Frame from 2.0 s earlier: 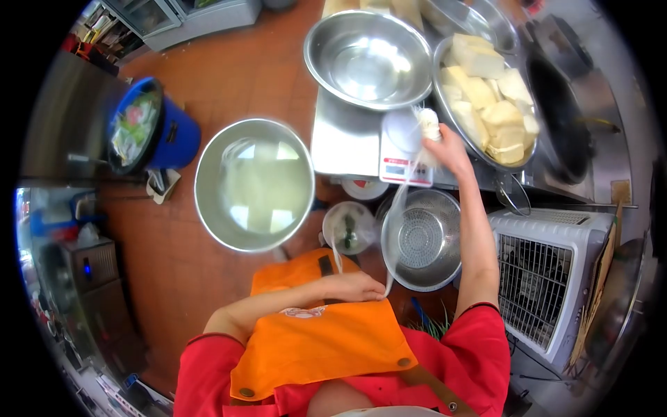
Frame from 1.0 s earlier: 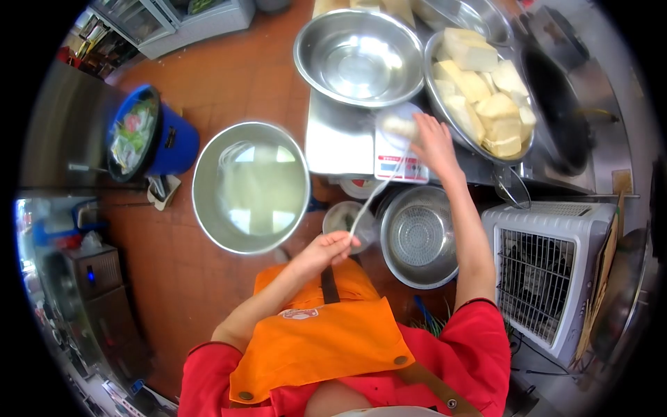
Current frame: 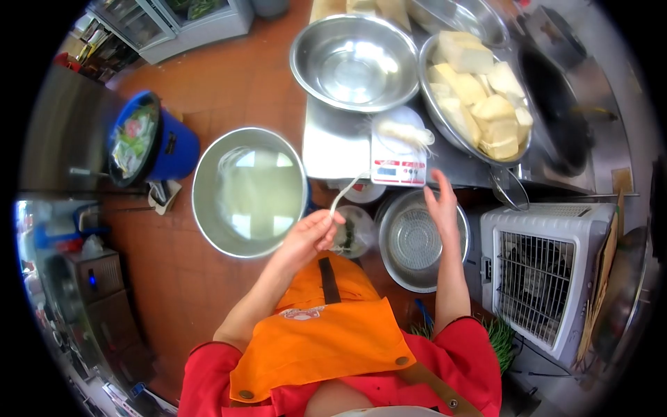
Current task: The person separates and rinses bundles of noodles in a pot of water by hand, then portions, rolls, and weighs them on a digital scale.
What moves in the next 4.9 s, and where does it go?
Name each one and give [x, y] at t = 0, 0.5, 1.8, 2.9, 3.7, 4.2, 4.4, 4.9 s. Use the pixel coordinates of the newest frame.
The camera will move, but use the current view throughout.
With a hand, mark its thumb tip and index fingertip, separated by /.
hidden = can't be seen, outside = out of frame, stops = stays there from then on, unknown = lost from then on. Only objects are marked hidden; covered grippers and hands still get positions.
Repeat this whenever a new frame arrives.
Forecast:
rolled white noodle bundle: [404, 132] [400, 128] [337, 323] [365, 258] [385, 288] [363, 282] [348, 261] [334, 235]
thin white noodle strands: [341, 195] [354, 211] [311, 251] [341, 282] [343, 280] [350, 268] [348, 255] [325, 245]
left hand: [328, 217]/[341, 223] [345, 240]/[354, 246] [332, 312]/[355, 294] [339, 288]/[336, 288] [340, 280]/[336, 287] [344, 253]/[344, 264] [333, 268]/[333, 275] [307, 270]/[312, 274]
right hand: [428, 189]/[435, 172] [411, 141]/[412, 126] [334, 335]/[350, 300] [358, 266]/[371, 263] [377, 293]/[386, 292] [358, 291]/[366, 290] [343, 268]/[350, 265] [335, 242]/[336, 236]

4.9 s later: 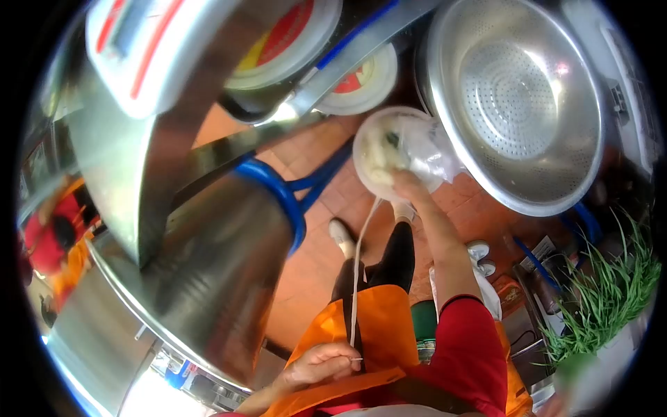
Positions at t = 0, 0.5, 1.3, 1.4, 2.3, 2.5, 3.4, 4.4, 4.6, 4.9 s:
thin white noodle strands: [356, 269] [363, 271] hidden hidden [121, 377] hidden [168, 296] hidden hidden hidden
long white noodle bundle: hidden hidden hidden hidden hidden hidden hidden [158, 290] [138, 315] [139, 332]
right hand: [392, 183]/[389, 171] [398, 186]/[398, 170] outside outside [184, 361]/[186, 349] [167, 387]/[143, 362] [149, 280]/[154, 279] [137, 282]/[153, 265] [127, 312]/[132, 299] [142, 337]/[146, 332]

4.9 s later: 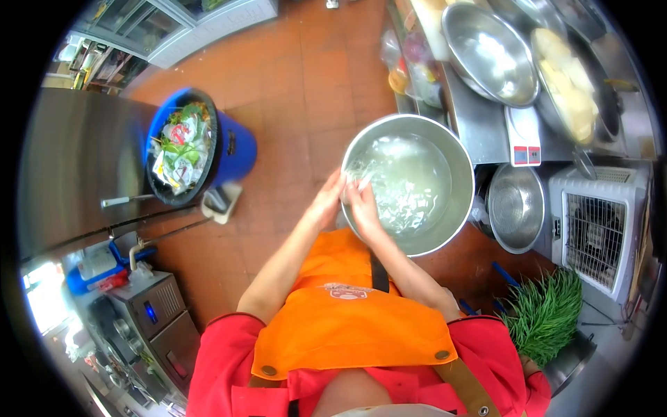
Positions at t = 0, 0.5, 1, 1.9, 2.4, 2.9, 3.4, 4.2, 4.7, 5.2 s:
long white noodle bundle: [356, 179] [363, 209] [459, 183] [439, 198] [438, 201] [446, 202] [438, 200] [437, 203] [453, 203] [473, 208]
looped white noodle bundle: hidden hidden hidden hidden hidden [425, 203] [419, 201] [421, 203] [393, 211] [335, 214]
left hand: [342, 173]/[349, 170] [365, 228]/[359, 206] [456, 209]/[450, 168] [432, 207]/[424, 179] [436, 218]/[428, 184] [438, 219]/[434, 187] [432, 217]/[428, 188] [432, 217]/[430, 185] [401, 214]/[392, 187] [315, 222]/[305, 207]
right hand: [351, 185]/[351, 185] [364, 215]/[361, 210] [471, 192]/[461, 177] [441, 211]/[444, 192] [440, 213]/[447, 197] [447, 211]/[450, 195] [438, 212]/[438, 194] [436, 212]/[438, 194] [470, 196]/[464, 185] [502, 192]/[497, 198]

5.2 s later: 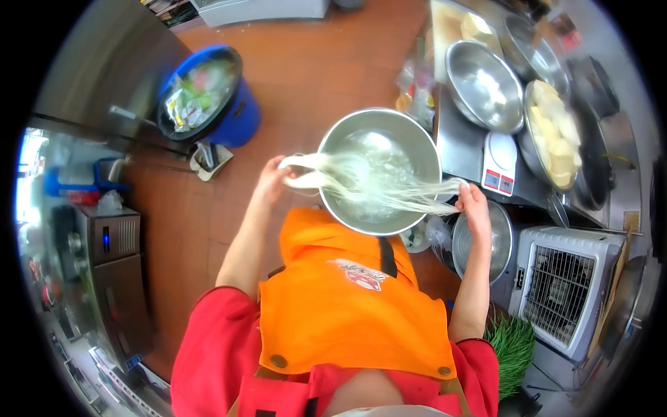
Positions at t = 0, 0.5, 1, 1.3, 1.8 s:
long white noodle bundle: [432, 195] [443, 155] [475, 118] [431, 137] [401, 168]
left hand: [290, 170]/[286, 158] [305, 175]/[304, 166] [302, 170]/[299, 164] [303, 150]/[300, 136] [408, 151]/[416, 155]
right hand: [462, 184]/[457, 192] [487, 136]/[474, 135] [541, 101]/[513, 85] [453, 127]/[442, 124] [385, 196]/[404, 160]

